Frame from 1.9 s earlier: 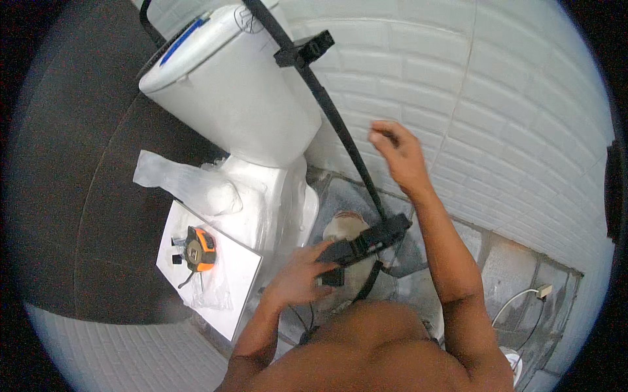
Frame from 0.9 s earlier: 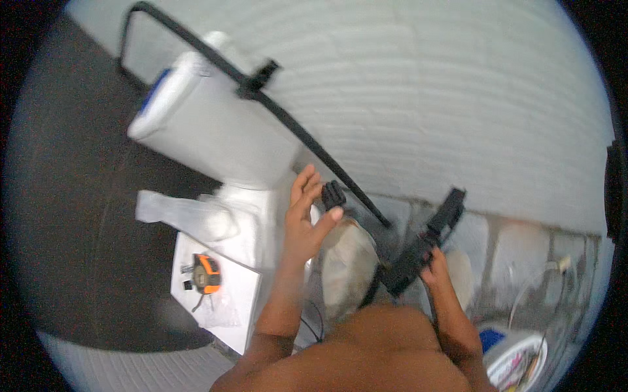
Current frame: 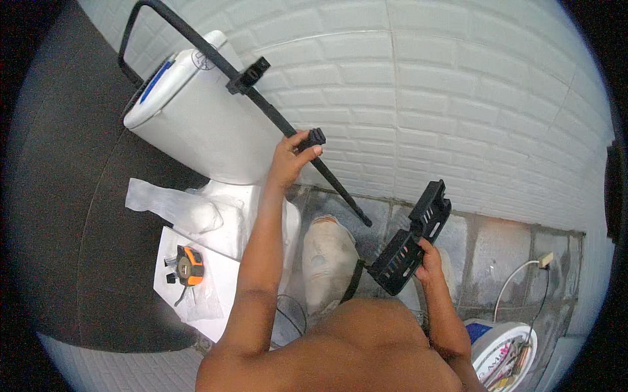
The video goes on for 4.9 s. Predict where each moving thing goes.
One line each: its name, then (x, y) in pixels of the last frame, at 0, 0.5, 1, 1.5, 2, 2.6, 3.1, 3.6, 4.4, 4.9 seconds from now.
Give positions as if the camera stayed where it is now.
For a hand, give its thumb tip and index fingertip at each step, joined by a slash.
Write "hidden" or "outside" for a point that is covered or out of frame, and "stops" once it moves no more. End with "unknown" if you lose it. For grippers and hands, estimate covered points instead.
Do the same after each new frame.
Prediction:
long black shower riser pipe: (269, 110) (256, 95) (238, 106) (248, 113) (246, 121) (275, 127) (286, 136) (285, 137) (290, 143) (301, 142)
black slotted shower shelf tray: (413, 239) (408, 242) (390, 237) (367, 242) (365, 241) (365, 239) (365, 239) (365, 241) (366, 241) (370, 240)
small black plastic clamp: (312, 140) (313, 132) (303, 127) (300, 125) (300, 126) (295, 204) (337, 231) (342, 234) (335, 232) (352, 247)
left hand: (320, 147)/(314, 137) (322, 145)/(313, 127) (308, 143)/(302, 123) (307, 139)/(303, 122) (305, 137)/(302, 123) (290, 201)/(296, 202) (328, 224)/(338, 231) (334, 221)/(348, 230) (327, 227)/(341, 230) (347, 242)/(361, 245)
right hand: (419, 240)/(412, 235) (417, 241)/(410, 239) (402, 231)/(395, 233) (384, 211)/(372, 226) (393, 212)/(363, 226) stops

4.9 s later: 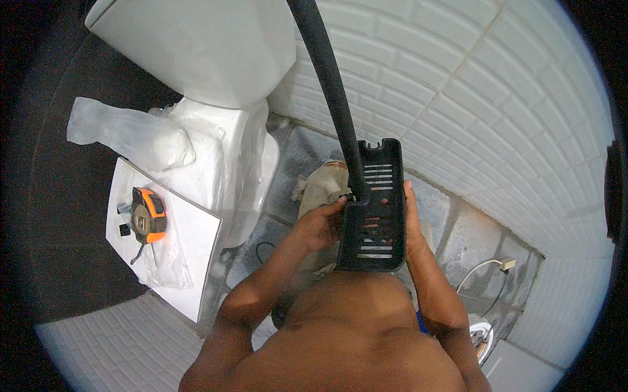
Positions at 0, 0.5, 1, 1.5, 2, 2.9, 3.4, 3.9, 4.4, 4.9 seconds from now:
long black shower riser pipe: (326, 69) (348, 74) (376, 78) (408, 73) (415, 72) (387, 83) (399, 72) (420, 43) (439, 52) (443, 63)
black slotted shower shelf tray: (375, 206) (377, 205) (383, 212) (387, 216) (385, 218) (368, 207) (374, 207) (373, 206) (373, 210) (374, 212)
small black plastic clamp: (345, 205) (351, 206) (357, 207) (363, 209) (359, 210) (360, 212) (360, 213) (361, 210) (362, 213) (365, 215)
left hand: (341, 198)/(355, 204) (347, 204)/(360, 210) (349, 203)/(360, 217) (353, 207)/(360, 228) (349, 191)/(366, 214) (357, 184)/(373, 206) (355, 201)/(365, 211) (356, 199)/(365, 212) (358, 200)/(369, 214) (361, 201)/(373, 216)
right hand: (410, 180)/(373, 183) (405, 181)/(374, 187) (409, 190)/(383, 193) (407, 200)/(386, 200) (398, 213)/(393, 202) (374, 205)/(389, 166) (372, 217)/(375, 200) (366, 217)/(373, 201) (363, 220)/(370, 201) (372, 223)/(370, 196)

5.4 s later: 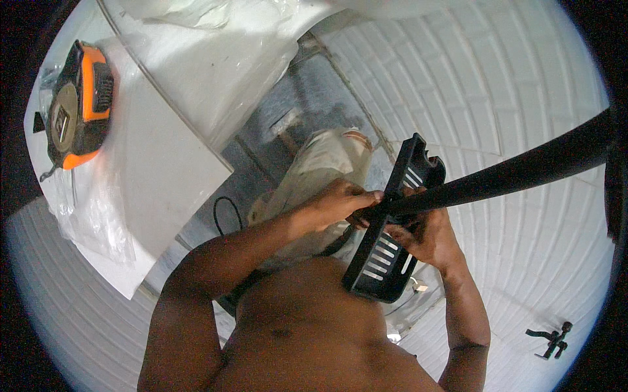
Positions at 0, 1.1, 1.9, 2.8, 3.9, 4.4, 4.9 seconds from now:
long black shower riser pipe: (538, 167) (539, 169) (532, 183) (542, 112) outside (462, 40) hidden
black slotted shower shelf tray: (394, 221) (395, 222) (398, 222) (391, 221) (398, 207) (406, 221) (428, 245)
left hand: (379, 197)/(377, 211) (377, 197)/(376, 212) (377, 195)/(379, 212) (382, 195)/(371, 206) (371, 164)/(370, 171) (375, 198)/(375, 162) (396, 178)/(387, 195)
right hand: (391, 230)/(398, 199) (395, 231)/(398, 204) (396, 234)/(403, 202) (389, 226)/(396, 198) (389, 207)/(403, 175) (396, 219)/(413, 185) (418, 240)/(425, 208)

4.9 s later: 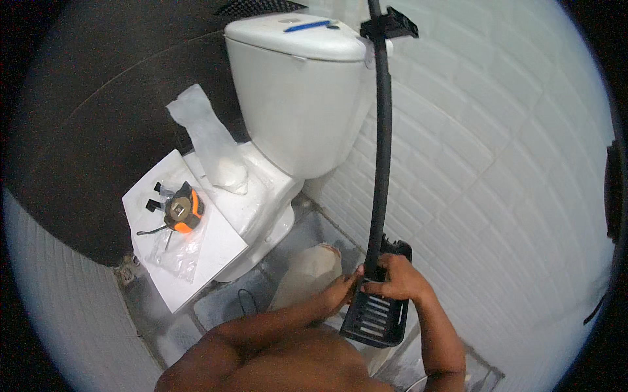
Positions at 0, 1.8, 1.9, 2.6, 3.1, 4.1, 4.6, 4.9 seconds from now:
long black shower riser pipe: (384, 88) (418, 170) (420, 167) (424, 166) (424, 163) (420, 162) (423, 165) (424, 165)
left hand: (356, 265)/(366, 286) (360, 275)/(375, 286) (361, 275)/(375, 286) (370, 299)/(377, 285) (374, 303)/(378, 290) (373, 303)/(379, 286) (371, 303)/(377, 283) (371, 305)/(376, 282)
right hand: (364, 288)/(372, 271) (375, 291)/(377, 272) (375, 291)/(377, 271) (382, 285)/(383, 264) (380, 287)/(386, 259) (382, 286)/(381, 262) (385, 287)/(384, 265) (386, 286)/(386, 268)

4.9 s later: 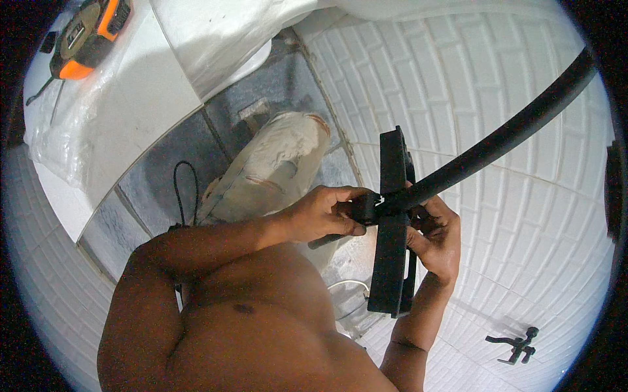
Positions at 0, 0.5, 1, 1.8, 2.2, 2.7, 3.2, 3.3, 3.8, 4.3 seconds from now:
long black shower riser pipe: (520, 129) (515, 125) (514, 123) (461, 117) (429, 101) (425, 98) (418, 95) (418, 96) (430, 105) (445, 112)
black slotted shower shelf tray: (394, 223) (395, 220) (399, 220) (398, 210) (400, 213) (397, 211) (395, 218) (391, 216) (394, 221) (395, 215)
small black plastic clamp: (365, 208) (366, 205) (369, 202) (360, 196) (362, 184) (362, 186) (358, 185) stops
left hand: (361, 234)/(373, 200) (362, 232)/(377, 200) (367, 229)/(376, 202) (356, 221)/(369, 193) (360, 211)/(368, 187) (365, 213)/(370, 192) (359, 211)/(367, 188) (359, 207)/(366, 185) (358, 206)/(368, 193) (354, 205)/(365, 189)
right hand: (398, 228)/(403, 200) (397, 228)/(404, 201) (395, 223)/(406, 178) (406, 223)/(420, 190) (410, 224)/(422, 192) (402, 221)/(419, 187) (403, 228)/(419, 195) (396, 229)/(415, 194) (388, 219)/(403, 181) (390, 212)/(404, 182)

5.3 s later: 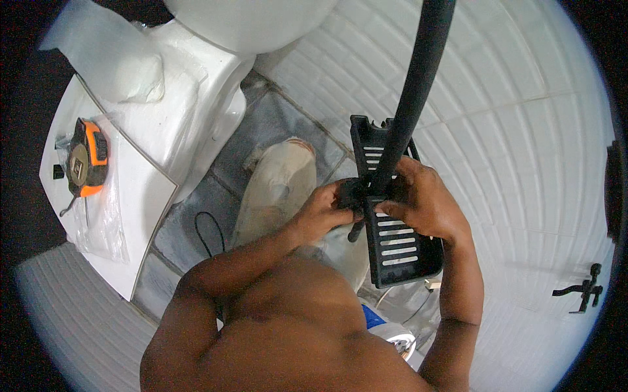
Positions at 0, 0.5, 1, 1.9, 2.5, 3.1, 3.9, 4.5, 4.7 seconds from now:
long black shower riser pipe: (418, 83) (421, 78) (380, 77) (329, 8) outside outside (578, 72) (568, 260) (566, 268)
black slotted shower shelf tray: (392, 204) (391, 203) (410, 228) (376, 266) (385, 270) stops
small black plastic clamp: (348, 194) (345, 187) (346, 185) (331, 182) (332, 175) (345, 145) (445, 212) (479, 284) (487, 296)
left hand: (357, 217)/(366, 192) (360, 190)/(369, 184) (363, 195)/(365, 184) (350, 192)/(349, 182) (349, 182)/(349, 172) (368, 157)/(359, 144) (452, 248)/(460, 214) (469, 309)/(478, 288) (471, 322)/(470, 307)
right hand: (385, 205)/(384, 171) (386, 208)/(388, 176) (408, 224)/(417, 201) (375, 260)/(385, 258) (365, 194)/(364, 176) (365, 187)/(363, 193) (361, 198)/(354, 199) (356, 236)/(343, 246) (357, 235)/(341, 248)

